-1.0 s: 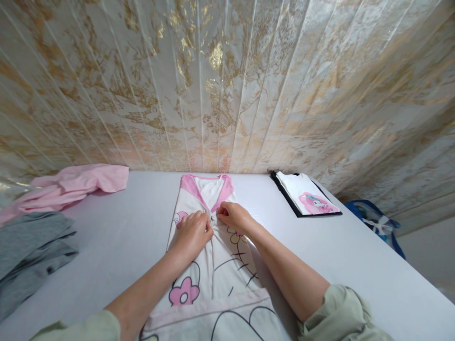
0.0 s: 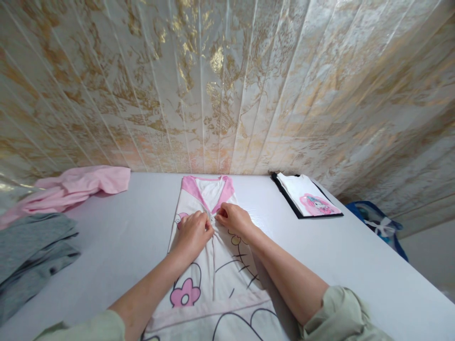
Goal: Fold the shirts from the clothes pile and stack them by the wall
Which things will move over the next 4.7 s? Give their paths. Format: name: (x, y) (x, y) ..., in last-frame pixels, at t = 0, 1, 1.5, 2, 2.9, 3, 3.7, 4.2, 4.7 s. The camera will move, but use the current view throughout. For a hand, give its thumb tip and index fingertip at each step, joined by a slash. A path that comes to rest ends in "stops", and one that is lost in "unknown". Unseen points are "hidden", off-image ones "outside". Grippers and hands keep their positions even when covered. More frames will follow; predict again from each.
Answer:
left hand: (207, 224)/(208, 228) (210, 241)/(211, 247) (207, 245)/(209, 250) (213, 255)/(216, 259) (209, 216)/(212, 216) (206, 216)/(212, 215) (213, 220)/(215, 214) (203, 237)/(206, 240) (209, 288)/(211, 294)
right hand: (219, 216)/(221, 217) (216, 214)/(220, 213) (216, 214)/(220, 212) (215, 214)/(220, 211) (217, 213)/(221, 212) (217, 213)/(221, 212) (217, 276)/(214, 268) (234, 281)/(221, 278) (231, 288)/(223, 291)

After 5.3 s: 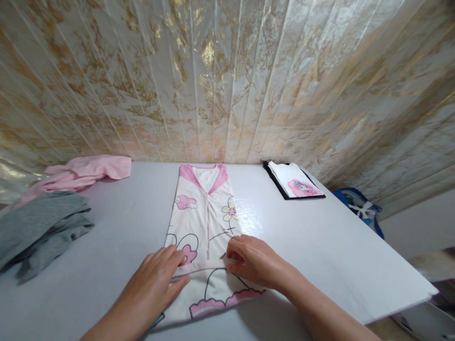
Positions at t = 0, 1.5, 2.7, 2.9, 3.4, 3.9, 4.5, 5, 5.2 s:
white cartoon-print shirt with pink collar: (206, 237) (205, 248) (209, 242) stops
left hand: (184, 276)/(183, 271) (193, 183)/(195, 180) (228, 173)/(225, 174) (227, 174)/(225, 174) (227, 176)/(226, 173) (215, 171)/(218, 168) (187, 171)/(189, 168) (183, 172)/(188, 170) (182, 172)/(187, 171)
right hand: (232, 267)/(230, 263) (237, 177)/(230, 175) (235, 170)/(226, 166) (231, 173)/(225, 171) (232, 172)/(230, 172) (231, 174)/(226, 173) (230, 170)/(228, 168) (228, 171)/(225, 172) (226, 168)/(225, 170)

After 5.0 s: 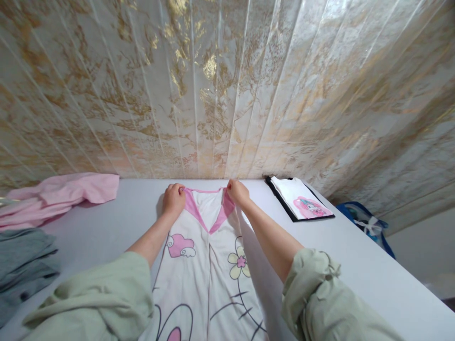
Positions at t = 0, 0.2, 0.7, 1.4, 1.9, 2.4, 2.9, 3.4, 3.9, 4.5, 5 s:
left hand: (179, 191)/(184, 188) (178, 191)/(184, 189) (184, 192)/(184, 185) (221, 195)/(228, 194) unknown
right hand: (229, 189)/(226, 189) (227, 186)/(225, 187) (221, 195)/(226, 192) (231, 189)/(232, 192) (228, 188)/(226, 191) (232, 189)/(228, 185) (235, 189)/(232, 188) (230, 193)/(226, 193) (217, 194)/(220, 187) (213, 210)/(217, 198) (206, 204)/(209, 193)

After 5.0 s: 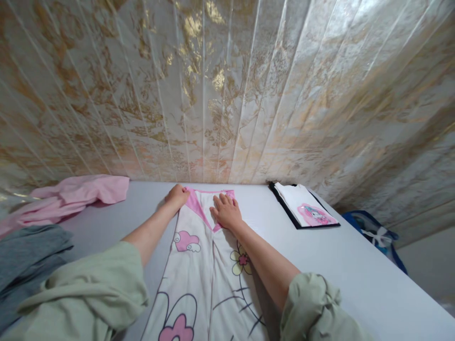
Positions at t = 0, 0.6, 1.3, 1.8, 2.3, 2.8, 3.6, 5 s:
white cartoon-print shirt with pink collar: (209, 281) (208, 283) (208, 286) (208, 286) (208, 286) (209, 291) (209, 289) (209, 264)
left hand: (187, 193)/(187, 194) (208, 211)/(211, 204) (200, 236)/(205, 224) (200, 252)/(203, 231) outside outside outside (192, 263)/(193, 268)
right hand: (211, 208)/(215, 197) (212, 208)/(213, 197) (223, 227)/(220, 218) (226, 242)/(225, 222) outside outside outside (240, 268)/(242, 269)

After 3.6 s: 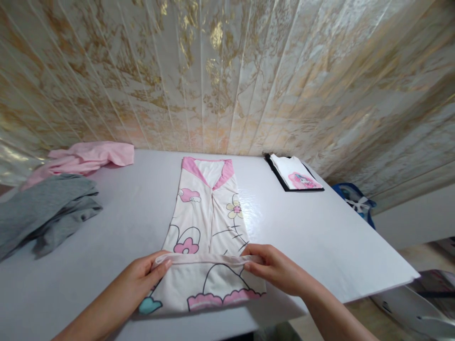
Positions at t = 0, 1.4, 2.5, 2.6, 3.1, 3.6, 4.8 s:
white cartoon-print shirt with pink collar: (208, 230) (208, 216) stops
left hand: (179, 263)/(185, 264) (194, 201)/(195, 209) (212, 211)/(204, 213) (210, 212)/(208, 216) (203, 227)/(210, 223) (211, 222)/(213, 227) (212, 216)/(212, 219)
right hand: (244, 267)/(243, 270) (233, 211)/(234, 213) (228, 214)/(224, 212) (231, 214)/(222, 211) (224, 225)/(219, 220) (228, 222)/(223, 221) (236, 214)/(240, 217)

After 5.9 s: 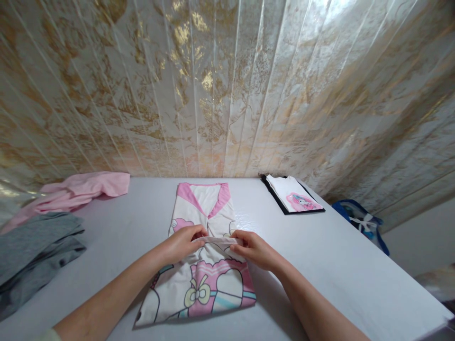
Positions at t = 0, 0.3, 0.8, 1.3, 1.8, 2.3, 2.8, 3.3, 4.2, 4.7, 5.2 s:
white cartoon-print shirt with pink collar: (203, 250) (203, 250) (203, 250) (203, 250) (203, 249) (203, 248) (204, 250) (204, 223) (204, 214) (205, 209) (206, 237)
left hand: (206, 242)/(208, 243) (207, 239)/(202, 247) (207, 242)/(201, 246) (204, 243)/(200, 248) (203, 242)/(203, 247) (207, 239)/(208, 241) (207, 237)/(207, 240) (205, 185)/(206, 186) (205, 178)/(205, 179) (201, 199)/(198, 192) (205, 248)/(201, 227)
right hand: (231, 248)/(232, 249) (232, 248)/(234, 250) (232, 249)/(235, 251) (232, 248)/(234, 250) (233, 245)/(232, 248) (236, 243)/(229, 240) (234, 239)/(230, 239) (225, 182)/(223, 184) (224, 178)/(221, 177) (217, 193)/(217, 188) (214, 231)/(217, 214)

